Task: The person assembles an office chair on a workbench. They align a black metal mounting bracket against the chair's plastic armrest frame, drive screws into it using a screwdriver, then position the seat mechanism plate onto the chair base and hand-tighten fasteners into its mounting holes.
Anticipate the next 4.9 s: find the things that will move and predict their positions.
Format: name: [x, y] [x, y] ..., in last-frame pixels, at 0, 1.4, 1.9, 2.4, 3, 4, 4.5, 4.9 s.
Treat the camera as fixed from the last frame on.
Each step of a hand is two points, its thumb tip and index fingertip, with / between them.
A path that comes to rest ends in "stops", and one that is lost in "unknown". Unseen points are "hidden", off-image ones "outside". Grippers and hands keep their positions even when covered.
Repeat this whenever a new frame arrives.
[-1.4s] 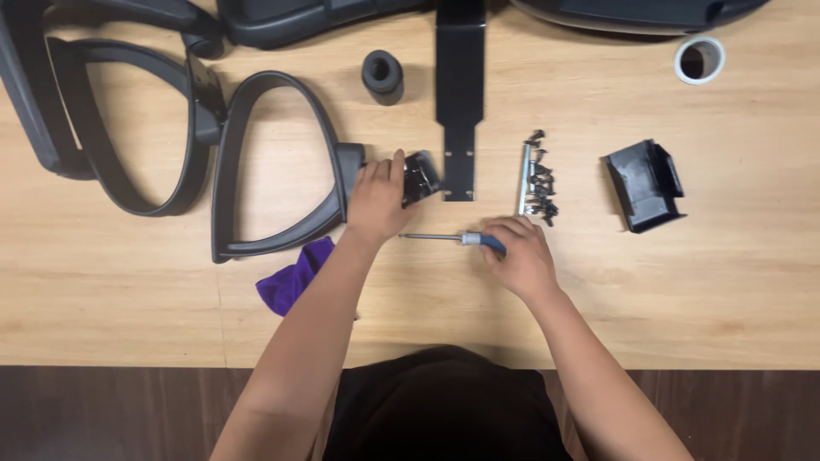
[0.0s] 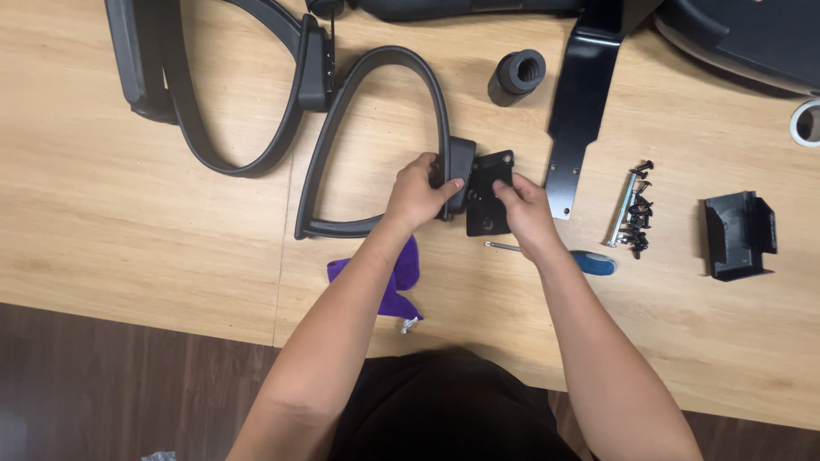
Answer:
black metal mounting bracket: [489, 193] [483, 183] [499, 196] [494, 200] [497, 194] [483, 187] [480, 178] [489, 140]
black plastic loop armrest: [447, 160] [441, 160] [448, 168] [448, 152] [458, 149] [440, 134] [427, 122] [427, 126]
left hand: [460, 183]/[440, 159] [456, 195]/[433, 152] [474, 189]/[451, 169] [476, 151]/[458, 148] [481, 149]/[485, 154] [477, 163]/[467, 146] [456, 150]/[455, 138] [443, 100]/[458, 114]
right hand: [496, 183]/[487, 181] [498, 170]/[476, 167] [497, 180]/[478, 178] [499, 176]/[492, 153] [500, 169]/[507, 139] [476, 169]/[492, 158] [486, 172]/[489, 165] [508, 148]/[517, 147]

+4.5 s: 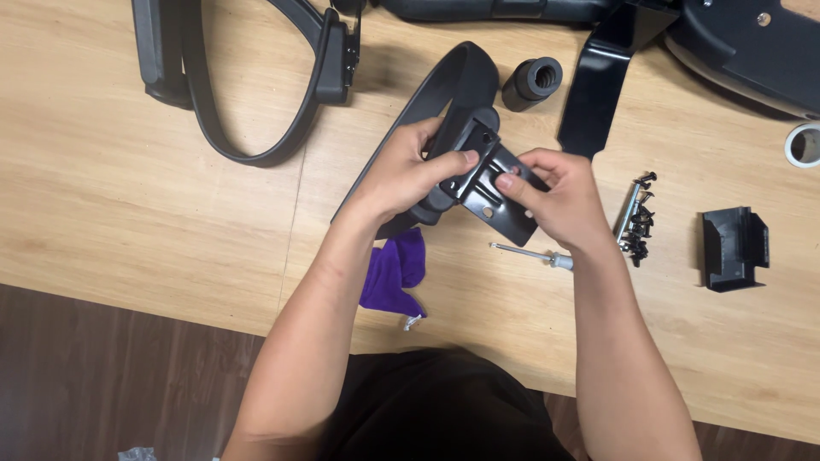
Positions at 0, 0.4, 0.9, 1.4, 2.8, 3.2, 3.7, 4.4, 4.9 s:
black metal mounting bracket: [493, 187] [506, 151] [502, 162] [505, 155] [433, 193] hidden hidden [497, 200] [504, 197]
black plastic loop armrest: [451, 132] [452, 136] [451, 126] [460, 123] [492, 162] [485, 175] [487, 190] [489, 231] [519, 202]
left hand: [473, 159]/[469, 146] [464, 110]/[474, 124] [471, 130]/[468, 128] [458, 121]/[475, 131] [482, 198]/[479, 160] [485, 191]/[480, 154] [463, 212]/[483, 171] [460, 226]/[487, 205] [495, 243]/[512, 176]
right hand: [498, 181]/[501, 175] [525, 160]/[534, 159] [495, 181]/[499, 154] [501, 170]/[506, 154] [502, 183]/[478, 158] [519, 181]/[482, 177] [506, 204]/[491, 187] [506, 203]/[501, 196] [550, 178]/[528, 170]

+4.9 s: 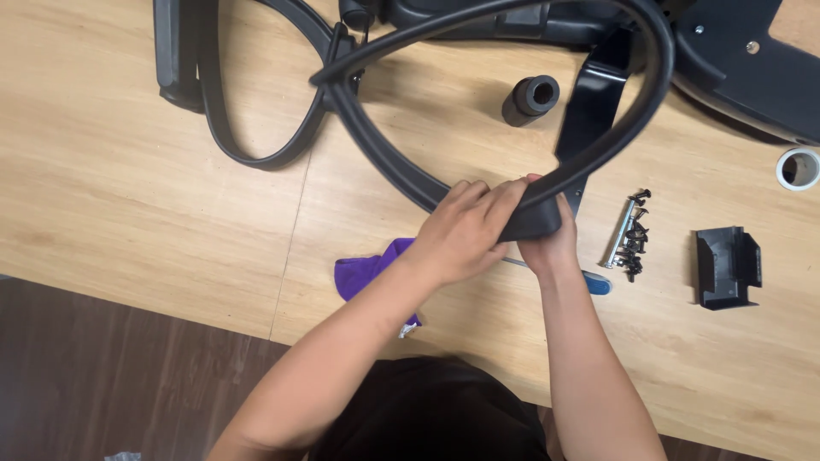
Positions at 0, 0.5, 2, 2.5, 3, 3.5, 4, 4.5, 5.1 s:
black metal mounting bracket: [509, 205] [517, 202] hidden hidden hidden [482, 207] [487, 207] [488, 191] [498, 186]
black plastic loop armrest: [525, 207] [487, 182] [498, 190] [502, 180] [503, 192] [466, 238] [463, 242] [465, 236] [475, 217]
left hand: [502, 244]/[521, 178] [500, 220]/[465, 172] [478, 219]/[479, 168] [488, 210]/[478, 165] [486, 213]/[488, 176] [453, 224]/[464, 220] [453, 230]/[466, 234] [451, 227]/[470, 227] [443, 174]/[435, 146]
right hand: [555, 187]/[533, 179] [538, 194]/[528, 182] [503, 216]/[497, 193] [541, 192]/[504, 181] [549, 190]/[493, 183] [505, 213]/[493, 205] [480, 230]/[466, 219] [477, 215]/[479, 214] [455, 236]/[470, 195]

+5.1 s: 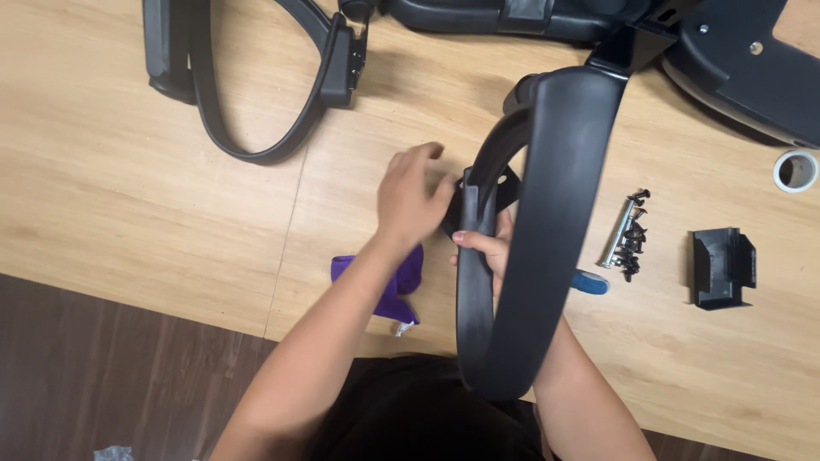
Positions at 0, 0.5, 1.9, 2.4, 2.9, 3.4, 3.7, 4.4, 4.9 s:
black metal mounting bracket: [501, 190] [437, 162] [454, 126] [455, 131] [463, 155] [446, 145] [447, 143] [452, 150] [457, 148]
black plastic loop armrest: [477, 220] [487, 204] [503, 201] [484, 223] [500, 216] [494, 198] [498, 189] [502, 186] [506, 180]
small black screw: hidden hidden hidden hidden hidden hidden hidden [655, 182] [546, 132]
left hand: [446, 175]/[438, 147] [426, 167]/[421, 168] [468, 112]/[469, 132] [497, 159]/[503, 189] [500, 184]/[507, 132] [496, 169]/[494, 122] [497, 175]/[496, 123] [499, 178]/[494, 130] [506, 181]/[501, 132]
right hand: [456, 239]/[472, 197] [470, 213]/[471, 196] [463, 206]/[504, 163] [497, 162]/[518, 170] [500, 200]/[509, 173] [527, 201]/[503, 161] [582, 186]/[588, 165] [652, 183]/[665, 177] [559, 132]/[561, 121]

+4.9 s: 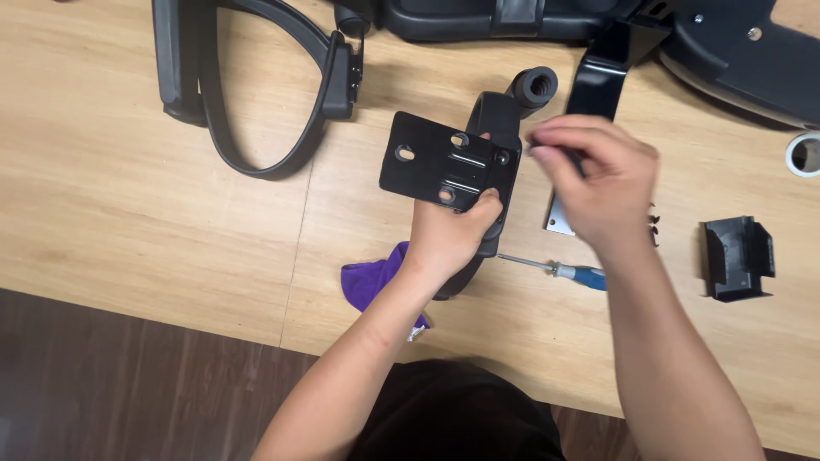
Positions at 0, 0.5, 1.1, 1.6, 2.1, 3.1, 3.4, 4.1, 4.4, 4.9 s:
black metal mounting bracket: [446, 164] [442, 164] [440, 163] [444, 164] [446, 164] [447, 163] [450, 166] [444, 163] [446, 173] [486, 195]
black plastic loop armrest: [496, 192] [492, 194] [490, 197] [492, 200] [495, 200] [494, 204] [498, 205] [495, 197] [495, 201] [536, 220]
small black screw: [530, 143] [498, 159] [494, 161] [495, 160] [501, 158] [501, 156] [505, 154] [502, 160] [502, 164] [547, 187]
left hand: [496, 193]/[488, 146] [495, 193]/[484, 151] [490, 193]/[482, 153] [495, 194]/[483, 150] [496, 197]/[490, 155] [498, 197]/[491, 157] [501, 200]/[494, 157] [495, 196]/[483, 138] [496, 205]/[487, 147] [538, 229]/[528, 169]
right hand: [543, 143]/[544, 132] [507, 161]/[502, 152] [502, 164]/[495, 146] [501, 169]/[494, 148] [511, 176]/[513, 159] [510, 167]/[518, 157] [509, 166]/[526, 161] [656, 137]/[670, 140] [665, 231]/[670, 221] [659, 229]/[663, 221]

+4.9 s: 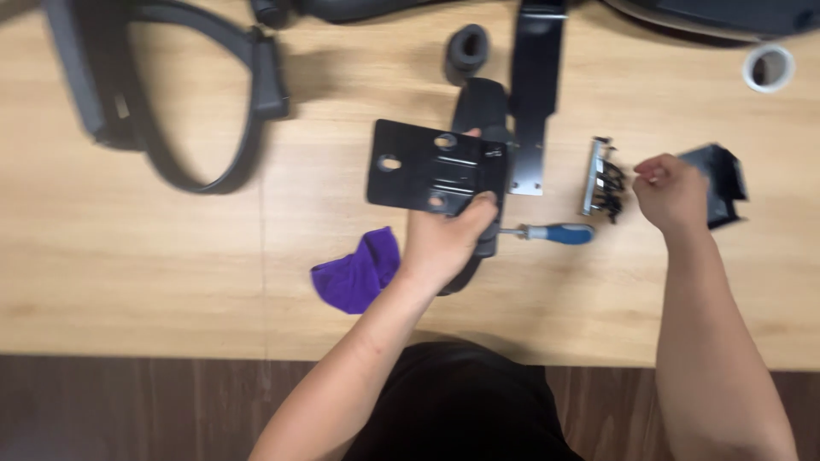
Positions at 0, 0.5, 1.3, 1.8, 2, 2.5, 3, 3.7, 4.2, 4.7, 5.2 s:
black metal mounting bracket: [434, 170] [439, 165] [452, 167] [436, 166] [434, 169] [437, 171] [452, 172] [458, 152] [456, 159] [455, 164] [461, 167]
black plastic loop armrest: [488, 188] [502, 181] [510, 184] [483, 188] [481, 191] [481, 211] [488, 220] [494, 205] [490, 212] [489, 221] [494, 224]
small black screw: [493, 152] [502, 149] [515, 150] [492, 147] [489, 152] [496, 154] [508, 162] [519, 149] [517, 150] [516, 155] [523, 161]
small black screw: hidden hidden [642, 189] [469, 200] [482, 205] [488, 215] [500, 227] [502, 214] [510, 219] [512, 227] [509, 215]
left hand: [491, 197]/[472, 137] [500, 196]/[477, 129] [511, 217]/[489, 128] [499, 206]/[463, 124] [497, 214]/[460, 123] [471, 188]/[467, 132] [488, 199]/[478, 140] [494, 183]/[505, 163] [492, 185]/[490, 129] [488, 189]/[485, 130] [495, 196]/[493, 135]
right hand: [630, 183]/[633, 174] [646, 206]/[651, 200] [640, 192]/[651, 191] [478, 207]/[470, 190] [487, 212]/[483, 196] [499, 228]/[491, 213] [506, 239]/[507, 224] [507, 224]/[529, 215] [520, 228]/[509, 212] [518, 241]/[514, 217] [509, 231]/[537, 219]

